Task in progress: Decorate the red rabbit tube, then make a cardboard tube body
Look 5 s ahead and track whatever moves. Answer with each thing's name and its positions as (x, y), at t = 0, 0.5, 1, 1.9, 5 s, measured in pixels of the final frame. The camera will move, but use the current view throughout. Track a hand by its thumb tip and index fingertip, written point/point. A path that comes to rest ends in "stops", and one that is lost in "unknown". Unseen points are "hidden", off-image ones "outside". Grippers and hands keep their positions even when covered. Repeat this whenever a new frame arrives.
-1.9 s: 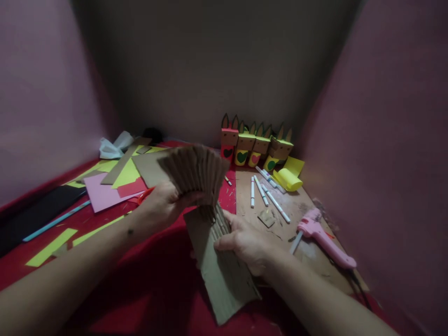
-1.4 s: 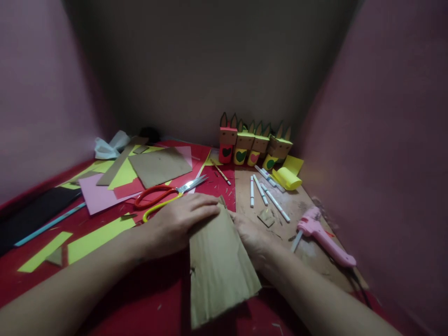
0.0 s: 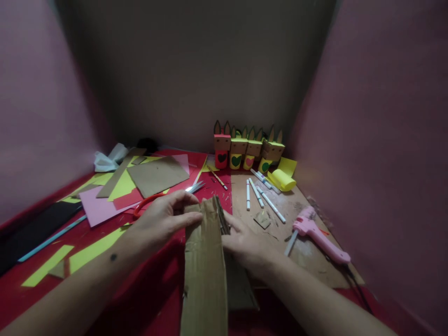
corrugated cardboard rectangle: (237, 278) (226, 278) (228, 275) (240, 278) (226, 260)
thin brown cardboard liner sheet: (205, 273) (191, 271) (202, 265) hidden (158, 174)
left hand: (206, 214)/(201, 209) (208, 211)/(203, 211) (203, 205)/(202, 184) unknown
right hand: (199, 241)/(197, 212) (198, 235)/(201, 200) (202, 238)/(196, 205) (205, 239)/(197, 217) (226, 211)/(198, 220)

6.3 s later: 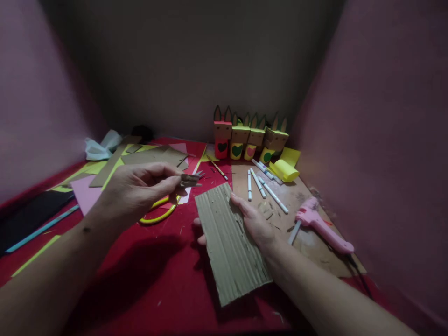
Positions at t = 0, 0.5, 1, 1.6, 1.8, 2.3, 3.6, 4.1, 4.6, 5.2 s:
corrugated cardboard rectangle: (231, 245) (235, 229) (234, 233) (219, 249) (219, 249) (222, 255) (213, 264) (208, 262) (209, 253) (208, 254)
right hand: (231, 196)/(201, 212) (239, 185)/(207, 201) (239, 182)/(205, 208) (221, 205)/(223, 207) (221, 211)/(230, 213) (217, 212)/(221, 206) (223, 214)/(222, 226) (238, 197)/(238, 198) (219, 215)/(224, 226) (218, 216)/(223, 227)

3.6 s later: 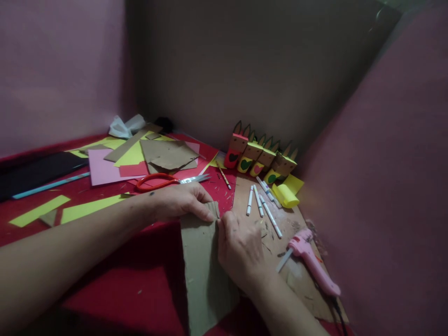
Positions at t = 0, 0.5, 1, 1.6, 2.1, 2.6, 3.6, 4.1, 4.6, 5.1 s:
corrugated cardboard rectangle: (205, 266) (203, 261) (204, 253) (203, 254) (204, 254) (205, 248) (210, 249) (217, 266) (224, 276) (229, 280)
left hand: (216, 221)/(213, 223) (209, 212)/(211, 214) (214, 215)/(213, 215) (214, 216)/(212, 216) (209, 213)/(210, 214) (212, 213)/(211, 213) (211, 212)/(215, 212) (212, 206)/(212, 201) (214, 216)/(207, 218) (215, 216)/(211, 220)
right hand: (225, 220)/(220, 231) (242, 208)/(241, 209) (221, 219)/(223, 232) (220, 220)/(221, 232) (239, 211)/(241, 226) (222, 218)/(225, 231) (219, 218)/(218, 220) (222, 221)/(221, 221) (219, 228)/(223, 232) (224, 219)/(227, 227)

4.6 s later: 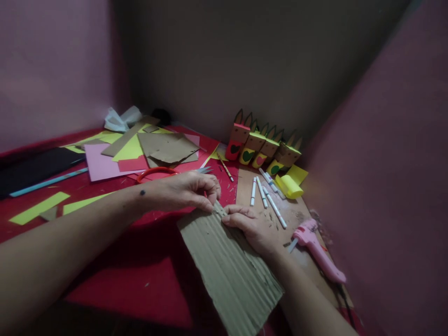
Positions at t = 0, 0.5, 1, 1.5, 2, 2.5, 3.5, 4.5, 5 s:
left hand: (218, 209)/(210, 211) (218, 208)/(214, 213) (221, 201)/(221, 202) (218, 197)/(211, 205) (215, 179)/(208, 183) (227, 212)/(229, 209) (225, 208)/(226, 209) (221, 207)/(224, 208) (212, 201)/(204, 210)
right hand: (223, 220)/(227, 224) (227, 211)/(231, 219) (227, 211)/(232, 222) (233, 207)/(239, 217) (236, 206)/(242, 216) (233, 209)/(234, 218) (234, 209)/(238, 221) (235, 208)/(239, 219) (237, 206)/(245, 217)

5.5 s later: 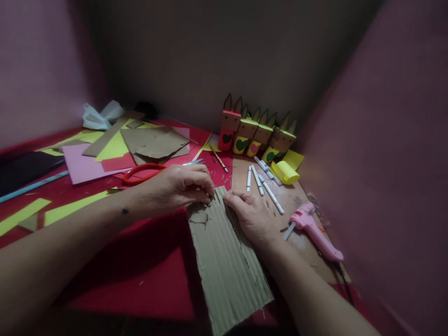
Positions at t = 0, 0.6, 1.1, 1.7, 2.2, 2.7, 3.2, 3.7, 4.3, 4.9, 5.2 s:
corrugated cardboard rectangle: (227, 259) (226, 256) (230, 255) (228, 251) (225, 252) (230, 257) (234, 265) (228, 245) (219, 183) (210, 207) (210, 211)
left hand: (211, 195)/(212, 199) (204, 188)/(201, 198) (211, 193)/(214, 196) (214, 192)/(212, 193) (212, 194)/(210, 199) (215, 196)/(214, 199) (224, 204)/(225, 209) (223, 195)/(218, 188) (199, 161)/(197, 146) (211, 180)/(216, 181) (211, 187)/(211, 190)
right hand: (224, 196)/(229, 209) (226, 193)/(230, 206) (227, 192)/(232, 204) (228, 191)/(227, 202) (225, 194)/(224, 207) (230, 192)/(232, 205) (227, 198)/(228, 209) (231, 184)/(225, 196) (238, 184)/(241, 171) (230, 196)/(231, 182) (227, 199)/(228, 194)

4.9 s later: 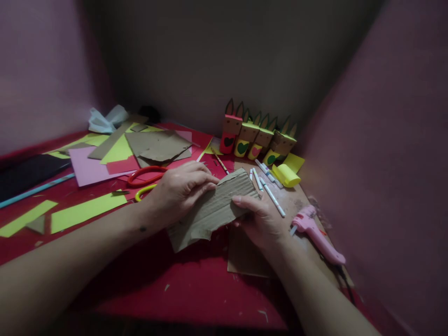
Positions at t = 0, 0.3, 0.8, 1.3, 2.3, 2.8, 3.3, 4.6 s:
corrugated cardboard rectangle: (214, 209) (213, 213) (212, 225) (215, 229) (213, 238) (215, 238) (214, 244) (206, 256)
left hand: (214, 183)/(219, 184) (214, 189)/(213, 192) (215, 185)/(213, 195) (218, 190)/(217, 194) (202, 182)/(201, 184) (219, 195)/(218, 196) (194, 162)/(191, 172) (208, 196)/(203, 201)
right hand: (233, 199)/(233, 184) (230, 201)/(231, 196) (234, 194)/(234, 183) (232, 196)/(232, 191) (228, 200)/(229, 198) (227, 202)/(228, 201) (227, 205)/(230, 202) (217, 212)/(213, 204)

